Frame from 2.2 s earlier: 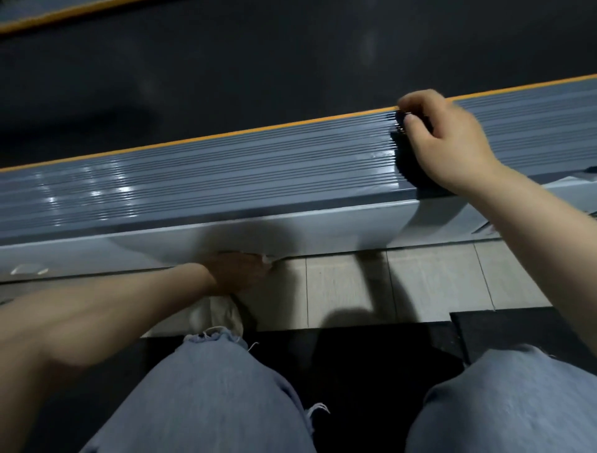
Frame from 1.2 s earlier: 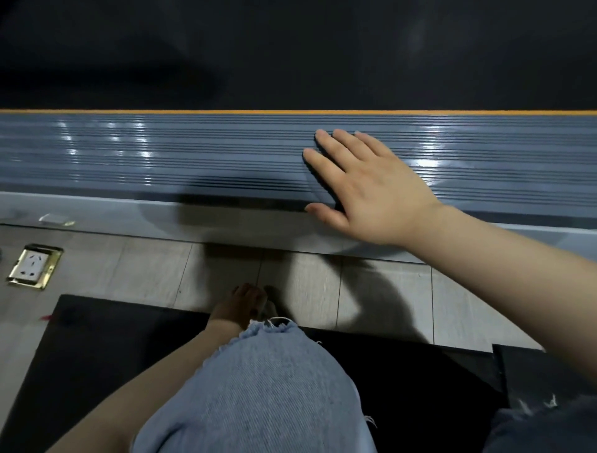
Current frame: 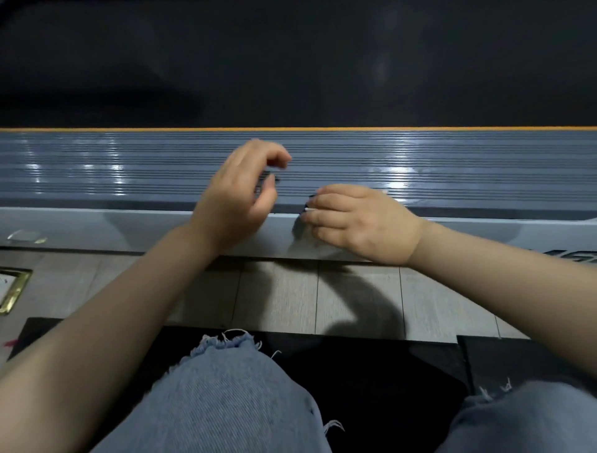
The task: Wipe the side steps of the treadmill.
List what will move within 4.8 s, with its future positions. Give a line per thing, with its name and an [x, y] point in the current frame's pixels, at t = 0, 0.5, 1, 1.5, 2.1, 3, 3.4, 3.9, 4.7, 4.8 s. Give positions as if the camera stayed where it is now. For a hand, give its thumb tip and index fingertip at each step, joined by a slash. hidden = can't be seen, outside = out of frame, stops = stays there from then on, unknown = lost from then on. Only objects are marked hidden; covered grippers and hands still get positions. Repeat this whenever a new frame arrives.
white cleaning wipe: hidden [327, 257] [390, 261] [415, 262] [472, 240] [564, 249] outside outside outside outside
left hand: [267, 176]/[282, 161] [286, 172]/[293, 147] [308, 164]/[313, 144] [492, 153]/[500, 133] [526, 164]/[543, 146] outside outside outside outside outside
right hand: [317, 223]/[316, 225] [357, 260]/[329, 245] [405, 254]/[387, 239] [440, 267]/[427, 263] [494, 245]/[486, 239] [581, 254]/[586, 247] outside outside outside outside

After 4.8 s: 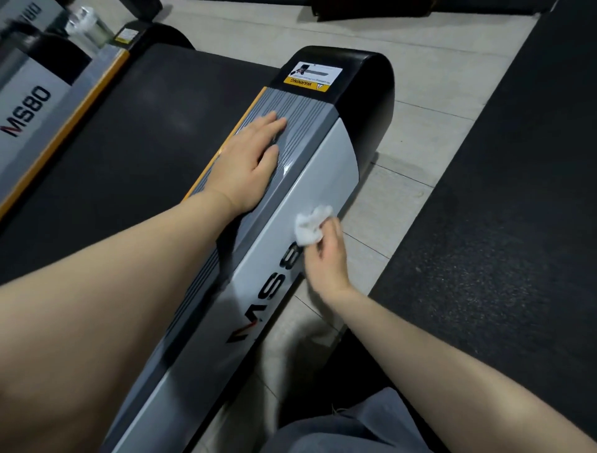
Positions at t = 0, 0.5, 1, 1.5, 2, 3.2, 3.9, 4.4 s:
white cleaning wipe: [312, 225] [291, 297] [358, 182] [281, 305] [289, 92] [297, 55] [281, 59] [294, 41]
left hand: [272, 147]/[283, 119] [269, 146]/[282, 119] [267, 147]/[282, 119] [267, 146]/[281, 120] [269, 152]/[279, 128] [271, 155]/[278, 127] [271, 158]/[279, 135] [268, 148]/[274, 135]
right hand: [307, 237]/[303, 224] [296, 288]/[289, 289] [346, 191]/[341, 187] [283, 300]/[281, 290] [310, 101]/[299, 95] [310, 68]/[309, 61] [293, 56]/[291, 53] [299, 43]/[304, 61]

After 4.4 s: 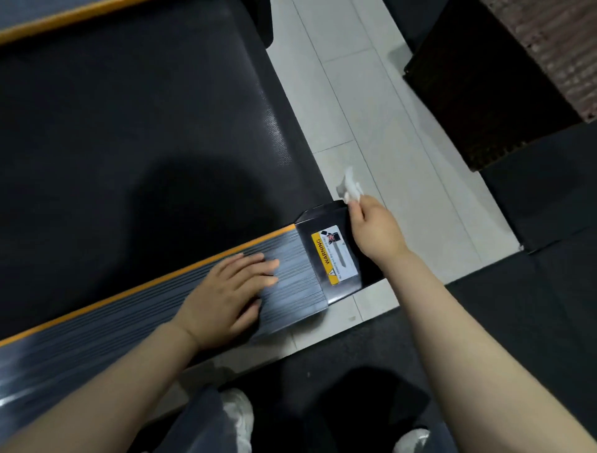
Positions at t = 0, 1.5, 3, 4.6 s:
white cleaning wipe: [350, 185] [399, 247] [325, 307] [344, 299]
left hand: [260, 300]/[273, 280] [342, 257]/[366, 236] stops
right hand: [351, 199]/[346, 202] [394, 255]/[381, 258] [330, 299]/[332, 294] [351, 290]/[354, 288]

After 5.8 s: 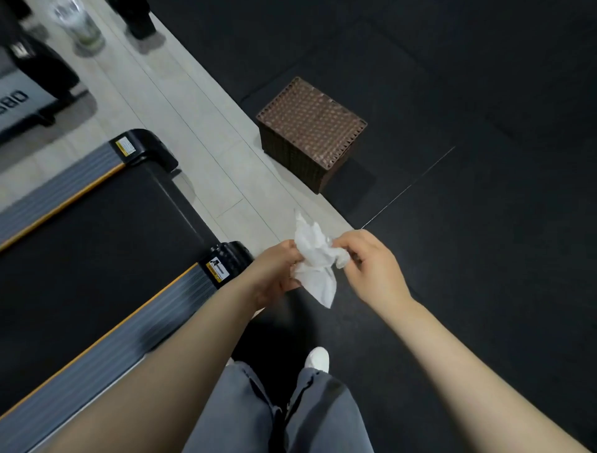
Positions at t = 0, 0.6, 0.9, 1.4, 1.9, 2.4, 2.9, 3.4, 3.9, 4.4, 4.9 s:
white cleaning wipe: [316, 259] [275, 159] [258, 81] outside outside outside outside outside outside outside outside
left hand: [317, 263]/[324, 253] [287, 145]/[283, 144] [238, 96]/[250, 73] outside outside outside outside outside outside outside outside
right hand: [345, 257]/[332, 252] [294, 151]/[286, 146] [262, 79]/[260, 70] outside outside outside outside outside outside outside outside

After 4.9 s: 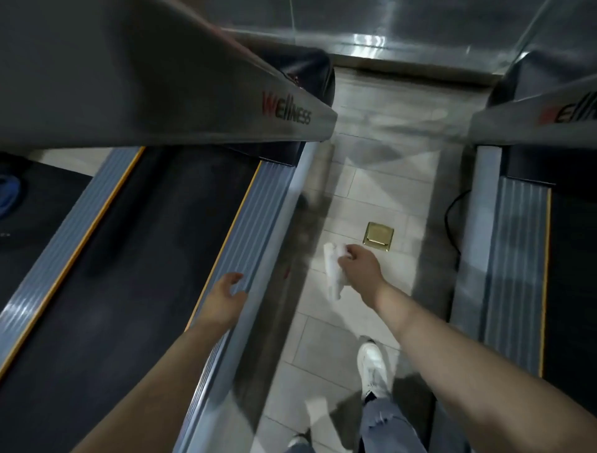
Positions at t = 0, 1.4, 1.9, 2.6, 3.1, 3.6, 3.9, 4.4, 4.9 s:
white cleaning wipe: [335, 267] [248, 205] [262, 187] [263, 206] [252, 226] [245, 242] [249, 224] [224, 260] [192, 346]
left hand: [241, 290]/[240, 273] [241, 266]/[238, 251] [240, 265]/[238, 251] [240, 265]/[239, 252] [237, 267]/[236, 253] [208, 306]/[203, 295] [201, 333]/[188, 327] [181, 360]/[163, 350] outside
right hand: [339, 255]/[332, 256] [250, 225]/[243, 201] [262, 204]/[259, 187] [260, 219]/[260, 199] [250, 240]/[250, 217] [243, 259]/[241, 231] [245, 238]/[247, 217] [223, 277]/[221, 250] [203, 359]/[184, 336]

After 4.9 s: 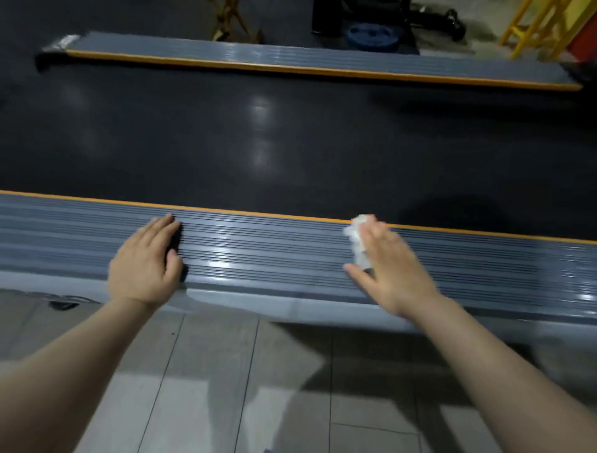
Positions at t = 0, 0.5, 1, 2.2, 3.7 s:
white cleaning wipe: [361, 239] [223, 243] [348, 242] [212, 225] outside
left hand: [174, 252]/[176, 228] [170, 250]/[176, 228] [169, 251]/[177, 229] [250, 257]/[244, 221] outside
right hand: [349, 265]/[367, 221] [199, 273]/[231, 220] [316, 261]/[356, 225] [276, 234]/[294, 212] [51, 222]/[92, 194]

